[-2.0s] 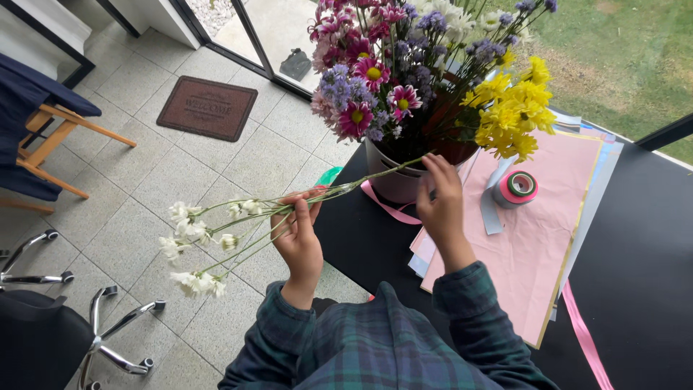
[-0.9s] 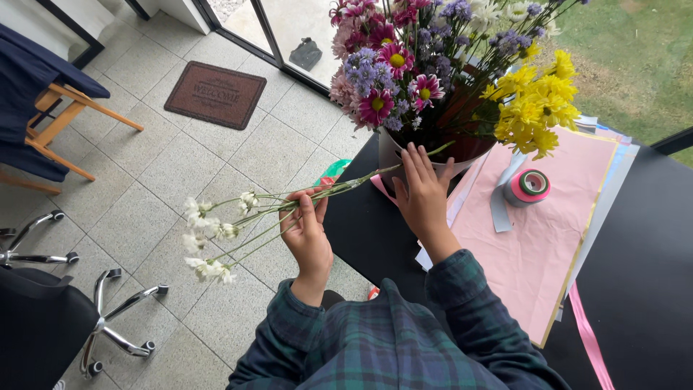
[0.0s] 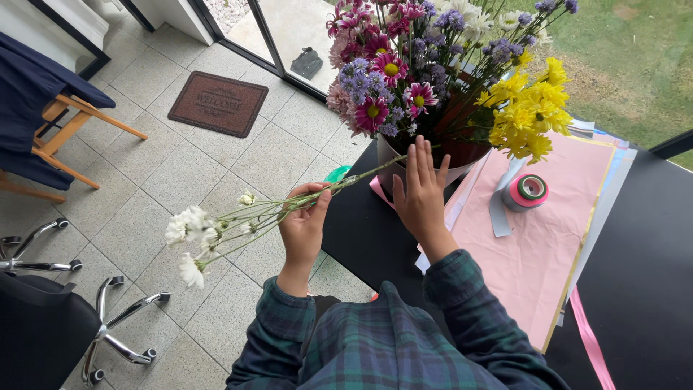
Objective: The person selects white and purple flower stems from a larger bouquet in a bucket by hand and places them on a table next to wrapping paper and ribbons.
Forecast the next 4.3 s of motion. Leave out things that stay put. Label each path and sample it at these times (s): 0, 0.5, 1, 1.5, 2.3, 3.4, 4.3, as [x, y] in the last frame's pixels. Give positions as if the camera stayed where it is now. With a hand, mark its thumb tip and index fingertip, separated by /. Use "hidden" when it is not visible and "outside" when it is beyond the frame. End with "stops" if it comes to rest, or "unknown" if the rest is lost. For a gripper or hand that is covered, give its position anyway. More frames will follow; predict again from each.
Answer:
left hand: [326, 192]/[320, 189] [326, 192]/[322, 190] [324, 191]/[319, 188] [321, 188]/[315, 182] [313, 189]/[309, 188] [328, 181]/[325, 172] [325, 185]/[321, 175]
right hand: [396, 173]/[408, 145] [390, 180]/[406, 149] [389, 182]/[392, 151] [400, 178]/[415, 147] [432, 171]/[448, 140] [427, 171]/[447, 138] [428, 169]/[435, 148]

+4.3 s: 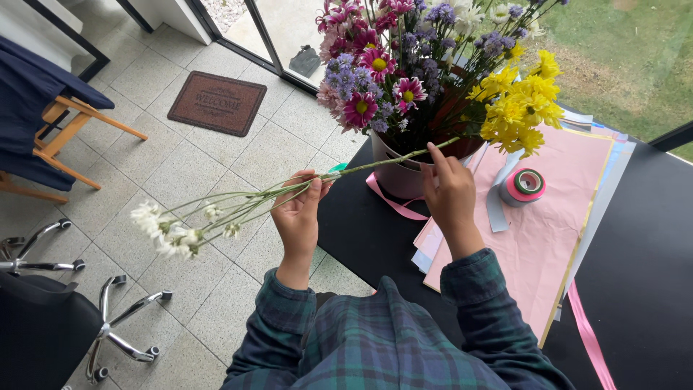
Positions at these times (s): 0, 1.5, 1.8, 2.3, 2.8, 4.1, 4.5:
white chrysanthemum stem: [292, 187] [288, 187] [276, 198] [344, 211] [467, 254] outside outside
left hand: [318, 182]/[314, 172] [315, 179]/[314, 178] [316, 201]/[313, 193] [342, 234]/[318, 191] [503, 289]/[497, 245] outside outside
right hand: [423, 165]/[429, 144] [411, 167]/[424, 144] [425, 188]/[426, 174] [442, 292]/[439, 283] [507, 389]/[502, 374] outside outside

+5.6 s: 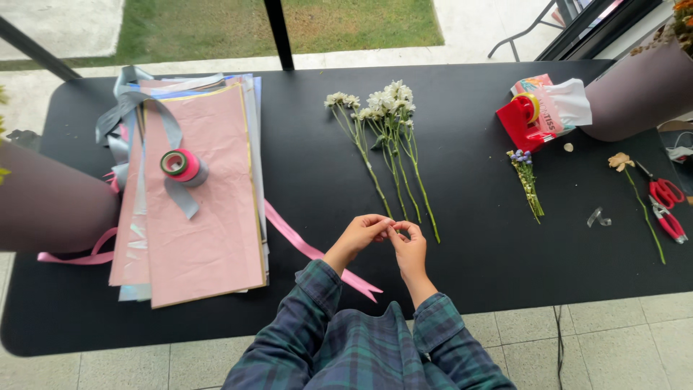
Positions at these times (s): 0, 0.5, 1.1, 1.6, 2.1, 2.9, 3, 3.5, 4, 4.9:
left hand: [390, 220]/[393, 223] [302, 277]/[306, 273] [110, 265]/[103, 251] outside outside outside outside outside outside outside
right hand: [388, 225]/[394, 226] [301, 277]/[316, 259] [140, 248]/[146, 238] outside outside outside outside outside outside outside

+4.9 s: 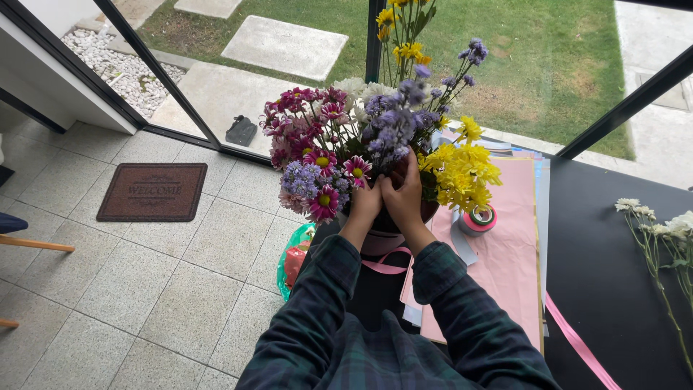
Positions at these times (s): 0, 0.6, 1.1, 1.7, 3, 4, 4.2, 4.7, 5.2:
bunch of purple aster stems: [398, 125] [420, 136] [433, 106] [479, 93] [426, 134] [269, 293] [254, 312] [266, 327] [265, 331]
left hand: [392, 178]/[387, 171] [384, 190]/[381, 185] [384, 186]/[364, 151] [413, 169]/[416, 149] [403, 187]/[412, 178] [366, 241]/[354, 227] [346, 238]/[341, 222] [339, 256]/[336, 248] [319, 259]/[316, 258]
right hand: [384, 176]/[409, 144] [392, 166]/[404, 160] [409, 132]/[418, 122] [468, 101]/[489, 76] [429, 203]/[449, 175] [366, 236]/[363, 214] [363, 246]/[362, 222] [364, 258]/[375, 224] [400, 227]/[408, 194]

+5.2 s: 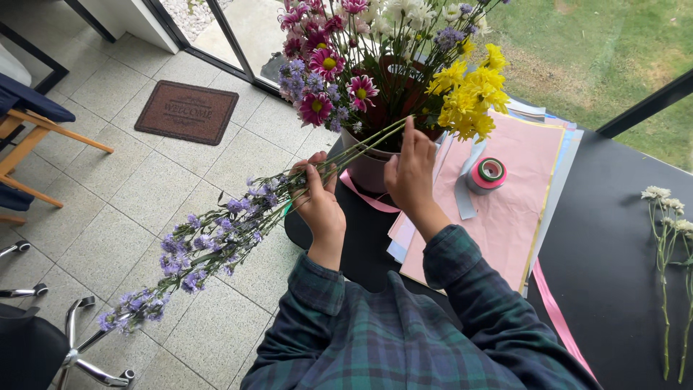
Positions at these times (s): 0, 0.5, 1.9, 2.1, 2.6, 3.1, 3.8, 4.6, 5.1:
bunch of purple aster stems: [247, 217] [250, 215] [237, 197] [226, 198] [238, 205] [237, 205] [235, 209] [247, 214] [242, 215]
left hand: [309, 166]/[307, 165] [311, 167]/[309, 165] [305, 161]/[297, 165] [308, 163]/[301, 166] [311, 171]/[299, 173] [309, 170]/[295, 173] [299, 167]/[284, 167] [311, 170]/[302, 176] [307, 171]/[300, 176]
right hand: [396, 156]/[408, 119] [394, 152]/[399, 119] [386, 157]/[407, 125] [366, 173]/[375, 137] [362, 184]/[368, 144] [369, 161]/[368, 150] [375, 149]/[372, 124] [365, 177]/[374, 139] [372, 160]/[371, 147]

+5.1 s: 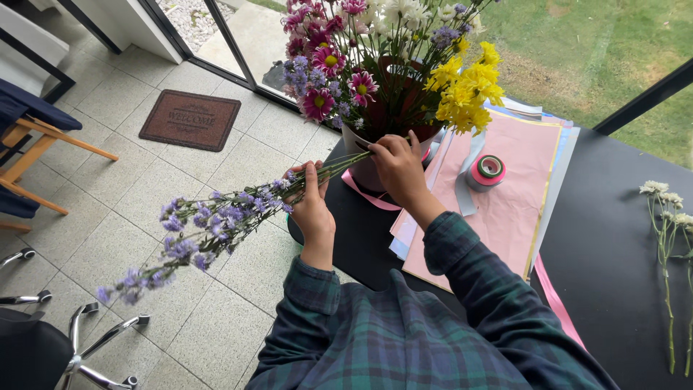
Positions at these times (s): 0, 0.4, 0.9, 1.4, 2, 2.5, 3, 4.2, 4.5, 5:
bunch of purple aster stems: [247, 210] [235, 189] [242, 194] [244, 194] [237, 190] [226, 179] [226, 170] [236, 186] [233, 187] [232, 193]
left hand: [309, 166]/[302, 171] [326, 166]/[294, 156] [311, 163]/[293, 164] [311, 165]/[295, 164] [304, 162]/[289, 161] [302, 158]/[287, 154] [301, 153]/[286, 147] [307, 155]/[305, 154] stops
right hand: [372, 157]/[371, 144] [382, 149]/[370, 139] [369, 162]/[378, 128] [365, 171]/[371, 134] [364, 166]/[386, 130] [361, 165]/[388, 126] [376, 156]/[377, 146] [356, 161]/[381, 126] [351, 170]/[370, 131] [355, 170]/[369, 133]

